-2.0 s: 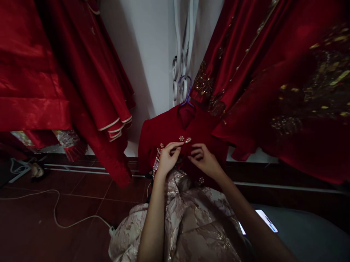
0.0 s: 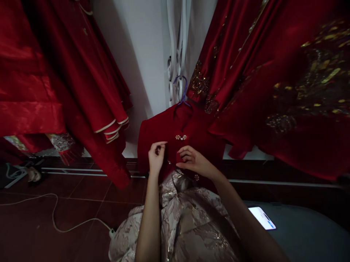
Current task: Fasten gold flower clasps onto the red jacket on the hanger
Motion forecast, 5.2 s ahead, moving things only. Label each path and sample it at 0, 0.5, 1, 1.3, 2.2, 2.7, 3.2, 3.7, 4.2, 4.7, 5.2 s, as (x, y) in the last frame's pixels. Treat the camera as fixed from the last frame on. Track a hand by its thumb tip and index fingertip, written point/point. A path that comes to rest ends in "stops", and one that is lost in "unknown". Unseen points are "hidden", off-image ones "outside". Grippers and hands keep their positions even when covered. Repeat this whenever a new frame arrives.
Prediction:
left hand: (165, 148)/(166, 145) (161, 152)/(160, 148) (162, 152)/(160, 147) (160, 151)/(160, 147) (162, 152)/(161, 145) (163, 152)/(162, 146) (162, 152)/(162, 147) (162, 162)/(166, 158) (171, 166)/(169, 158) (167, 156)/(170, 151) (171, 160)/(174, 158)
right hand: (179, 166)/(180, 154) (204, 137)/(208, 132) (174, 159)/(176, 150) (165, 151)/(165, 144) (166, 149)/(164, 145) (167, 149)/(165, 146) (166, 149)/(164, 146) (186, 154)/(184, 154) (181, 167)/(184, 164) (183, 155)/(186, 153) (176, 156)/(177, 154)

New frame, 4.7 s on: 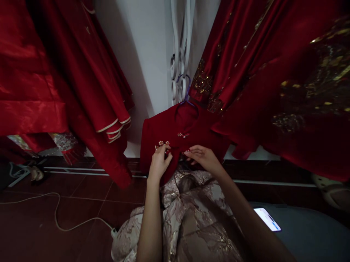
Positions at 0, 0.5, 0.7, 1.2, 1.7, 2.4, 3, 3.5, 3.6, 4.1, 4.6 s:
left hand: (170, 156)/(172, 151) (173, 160)/(177, 158) (172, 159)/(174, 155) (172, 160)/(172, 158) (175, 162)/(173, 160) (170, 163)/(170, 158) (174, 166)/(174, 163) (177, 166)/(175, 164) (177, 165)/(175, 163) (169, 151)/(168, 151) (164, 148)/(165, 147)
right hand: (186, 154)/(189, 153) (180, 156)/(180, 154) (178, 156)/(180, 155) (178, 157)/(179, 155) (177, 158)/(177, 156) (179, 159)/(180, 156) (180, 167)/(181, 161) (179, 165)/(179, 161) (179, 165)/(179, 161) (185, 166)/(184, 164) (185, 168)/(183, 166)

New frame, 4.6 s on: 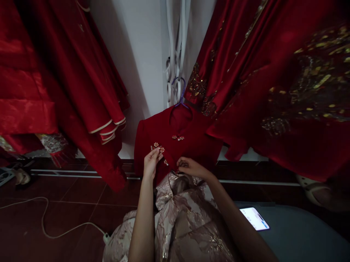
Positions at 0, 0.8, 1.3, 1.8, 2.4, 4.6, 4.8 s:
red jacket with gold flower clasps: (178, 140) (177, 141) (178, 141) (179, 141) (181, 141) (143, 165) (150, 160)
pink brocade dress: (180, 221) (180, 221) (180, 221) (180, 221) (180, 221) hidden (186, 206)
left hand: (159, 150)/(160, 149) (161, 151)/(159, 149) (161, 151)/(159, 150) (163, 150)/(160, 149) (181, 140)/(180, 137) (142, 156)/(144, 153) (148, 124)/(148, 121)

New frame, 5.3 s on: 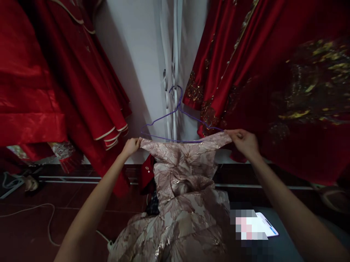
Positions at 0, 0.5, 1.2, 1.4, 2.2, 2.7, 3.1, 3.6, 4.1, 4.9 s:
red jacket with gold flower clasps: (147, 173) (147, 173) (147, 173) (147, 173) (147, 173) (147, 173) (147, 173) (147, 173) (150, 175) (149, 157)
pink brocade dress: (183, 207) (188, 212) (184, 213) (187, 214) stops
left hand: (143, 140)/(141, 147) (186, 154)/(183, 154) (182, 162)/(181, 159) (186, 161)/(184, 160) (141, 138)/(143, 141) (139, 141)/(141, 142) (139, 142)/(141, 142) (153, 128)/(155, 129) (151, 173)/(150, 170) (159, 124)/(156, 122)
right hand: (227, 130)/(226, 130) (226, 136)/(226, 136) (237, 133)/(237, 133) (224, 125)/(224, 125) (211, 120)/(211, 119) (212, 120)/(211, 118) (212, 119)/(212, 119) (210, 121)/(210, 121) stops

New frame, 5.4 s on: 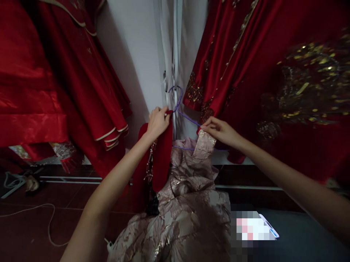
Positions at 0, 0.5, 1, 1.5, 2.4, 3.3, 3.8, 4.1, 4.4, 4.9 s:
red jacket with gold flower clasps: (153, 156) (150, 150) (146, 150) (156, 142) (180, 137) (178, 142) stops
pink brocade dress: (186, 208) (182, 224) stops
left hand: (168, 115)/(168, 115) (159, 121)/(159, 127) (157, 120)/(157, 125) (159, 122)/(158, 128) (165, 126)/(164, 129) (178, 151)/(179, 147) (178, 151)/(176, 149) (179, 153)/(179, 150) stops
right hand: (204, 127)/(207, 128) (178, 136)/(178, 139) (173, 135)/(169, 138) (191, 127)/(191, 122) (202, 136)/(207, 134) (181, 150)/(182, 147) (184, 152)/(181, 146) (183, 150)/(179, 143) (184, 150)/(180, 142) (184, 150)/(180, 141)

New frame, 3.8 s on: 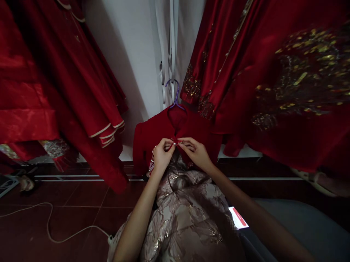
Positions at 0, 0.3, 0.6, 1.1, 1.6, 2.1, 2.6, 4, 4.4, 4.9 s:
left hand: (175, 146)/(173, 144) (176, 148)/(176, 145) (178, 147)/(177, 145) (178, 146)/(178, 146) (174, 153)/(174, 147) (179, 161)/(178, 162) (164, 159)/(165, 156) (156, 154)/(155, 150) (155, 155)/(155, 150) (157, 171)/(157, 165)
right hand: (181, 146)/(179, 141) (180, 144)/(176, 138) (181, 145)/(177, 137) (181, 144)/(178, 136) (182, 155)/(185, 148) (185, 157)/(185, 158) (170, 163)/(172, 154) (160, 151)/(160, 146) (164, 152)/(162, 150) (181, 164)/(178, 162)

